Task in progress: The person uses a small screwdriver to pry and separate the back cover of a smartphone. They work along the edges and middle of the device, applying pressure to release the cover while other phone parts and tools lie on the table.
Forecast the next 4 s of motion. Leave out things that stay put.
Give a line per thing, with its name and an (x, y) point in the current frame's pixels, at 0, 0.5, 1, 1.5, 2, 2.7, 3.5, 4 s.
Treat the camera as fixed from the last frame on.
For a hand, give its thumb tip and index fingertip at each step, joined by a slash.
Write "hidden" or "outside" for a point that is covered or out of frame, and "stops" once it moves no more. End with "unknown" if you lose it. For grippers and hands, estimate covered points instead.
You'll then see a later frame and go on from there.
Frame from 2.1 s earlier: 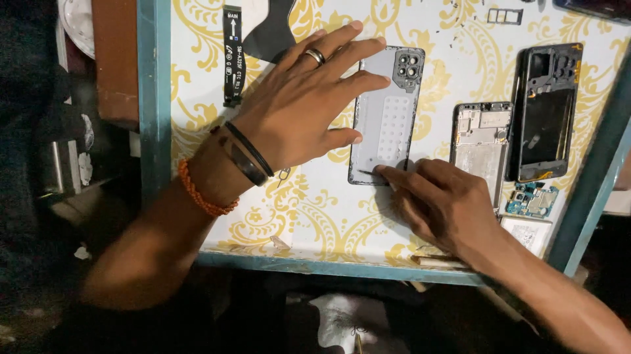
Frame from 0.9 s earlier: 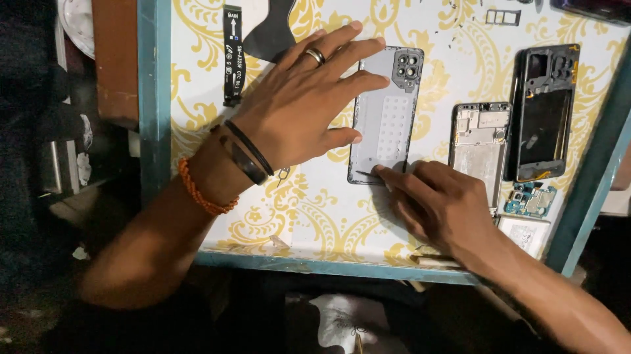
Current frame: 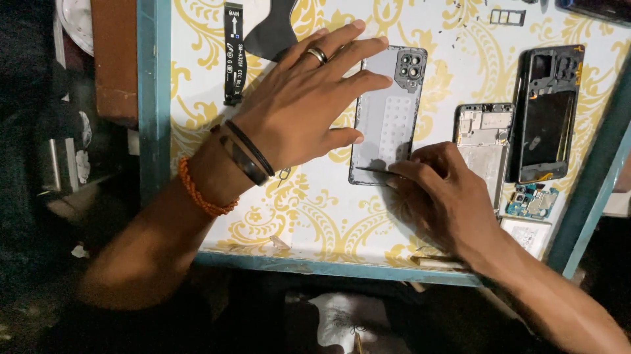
small yellow-handled screwdriver: (401, 176) (401, 174) (401, 174) (402, 173) (402, 175) (402, 174) (383, 198) (316, 183)
right hand: (408, 200)/(396, 165) (419, 197)/(399, 163) (427, 206)/(407, 163) (418, 190)/(406, 162) (420, 204)/(407, 170) (420, 192)/(401, 158) (422, 199)/(402, 174) (356, 204)/(334, 185)

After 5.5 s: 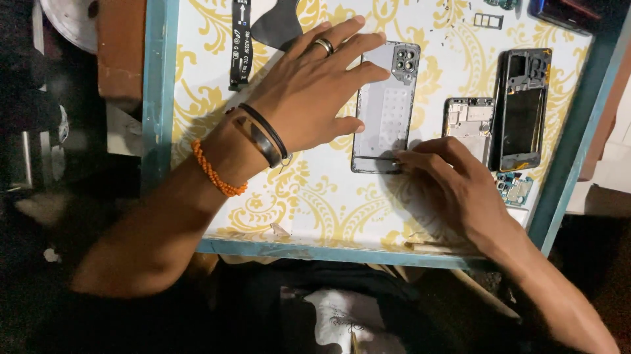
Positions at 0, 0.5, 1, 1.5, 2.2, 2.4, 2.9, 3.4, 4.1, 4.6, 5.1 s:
small yellow-handled screwdriver: (402, 161) (401, 158) (402, 154) (401, 154) (402, 156) (406, 146) (406, 139) (405, 142) (408, 131) (411, 126) (408, 120)
left hand: (358, 121)/(382, 73) (357, 121)/(382, 73) (357, 122)/(382, 74) (355, 122)/(381, 73) (360, 179)/(388, 73) stops
right hand: (421, 172)/(400, 159) (423, 170)/(402, 151) (418, 159)/(409, 139) (411, 162)/(411, 145) (429, 175)/(417, 150) (415, 147)/(417, 139) (417, 143)/(414, 133) (432, 153)/(429, 139) (431, 132)/(436, 125) (429, 128)/(436, 110) (430, 118)/(435, 116)

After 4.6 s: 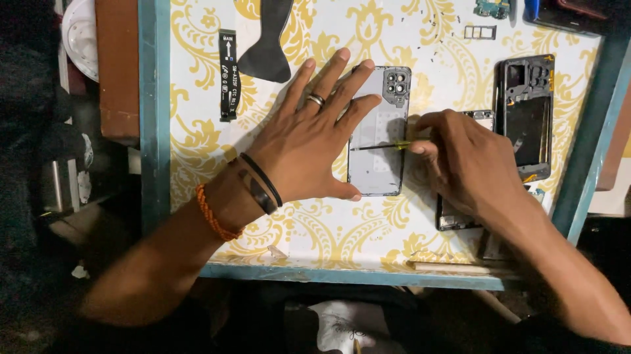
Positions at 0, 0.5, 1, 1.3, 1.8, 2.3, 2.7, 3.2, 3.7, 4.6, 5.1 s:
small yellow-handled screwdriver: (398, 146) (398, 139) (398, 135) (397, 136) (398, 135) (398, 133) (399, 129) (400, 128) (403, 121) (401, 113) (403, 115)
right hand: (416, 148)/(424, 128) (419, 136)/(425, 134) (419, 128)/(425, 126) (428, 150)/(430, 128) (440, 147)/(434, 122) (418, 155)/(432, 118) (419, 126)/(423, 118) (428, 140)/(423, 119) (437, 118)/(438, 108) (424, 112)/(423, 101) (429, 113)/(430, 108)

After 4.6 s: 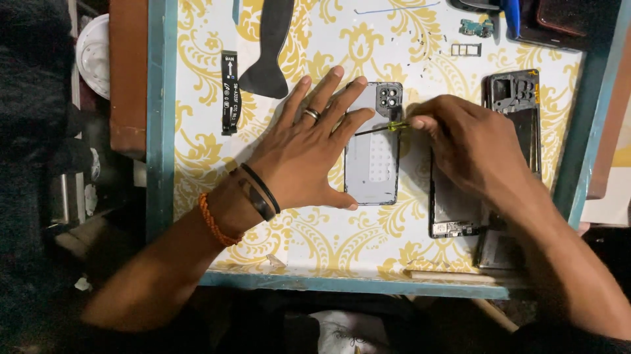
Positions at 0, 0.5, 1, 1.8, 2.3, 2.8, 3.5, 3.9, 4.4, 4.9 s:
small yellow-handled screwdriver: (393, 126) (395, 128) (396, 130) (398, 122) (406, 127) (401, 149) (395, 153) (392, 158) stops
left hand: (354, 209)/(372, 110) (355, 208)/(372, 110) (355, 208)/(372, 110) (353, 210)/(367, 99) (352, 213)/(369, 86) (352, 212)/(368, 92) stops
right hand: (414, 124)/(414, 114) (419, 125)/(420, 121) (416, 141)/(403, 120) (422, 129)/(412, 121) (441, 134)/(427, 131) (419, 149)/(412, 136) (394, 155)/(387, 145) (391, 163)/(387, 147) (385, 164)/(381, 151) (397, 157)/(392, 159)

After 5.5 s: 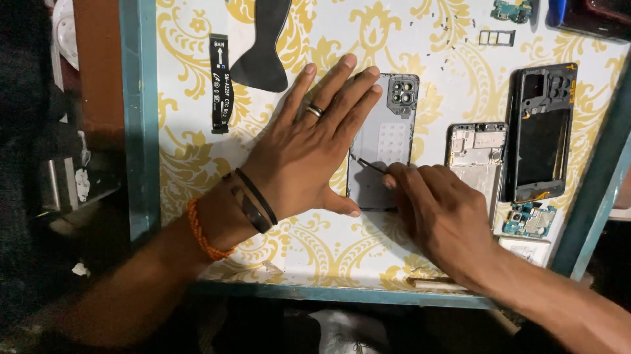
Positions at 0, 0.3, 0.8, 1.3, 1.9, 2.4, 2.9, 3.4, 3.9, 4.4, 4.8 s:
small yellow-handled screwdriver: (396, 177) (395, 167) (396, 175) (397, 179) (398, 178) (400, 177) (403, 175) (399, 171) (402, 166) (403, 162) (403, 158)
right hand: (390, 183)/(391, 171) (390, 169)/(391, 160) (393, 180)/(391, 167) (398, 184)/(392, 175) (397, 182)/(394, 172) (405, 178)/(399, 173) (411, 180)/(405, 176) (400, 172)/(398, 168) (399, 175)/(398, 158) (409, 171)/(395, 142) (431, 178)/(420, 151)

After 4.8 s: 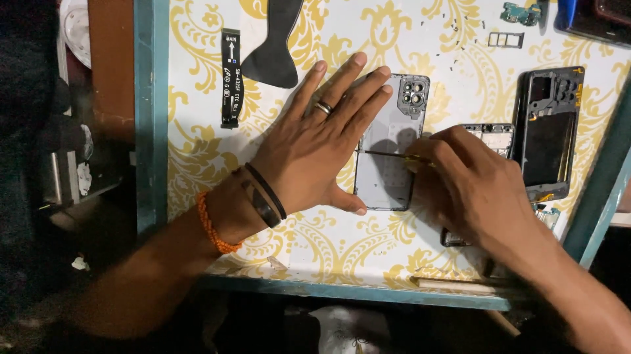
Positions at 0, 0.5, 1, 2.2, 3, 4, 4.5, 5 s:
small yellow-handled screwdriver: (407, 156) (409, 154) (410, 150) (411, 161) (409, 169) (403, 174) (409, 167) (401, 176)
right hand: (435, 177)/(424, 150) (418, 165)/(420, 145) (419, 161)/(416, 143) (442, 177)/(427, 161) (425, 180)/(421, 175) (398, 181)/(412, 183) (415, 173)/(417, 181) (400, 181)/(408, 187)

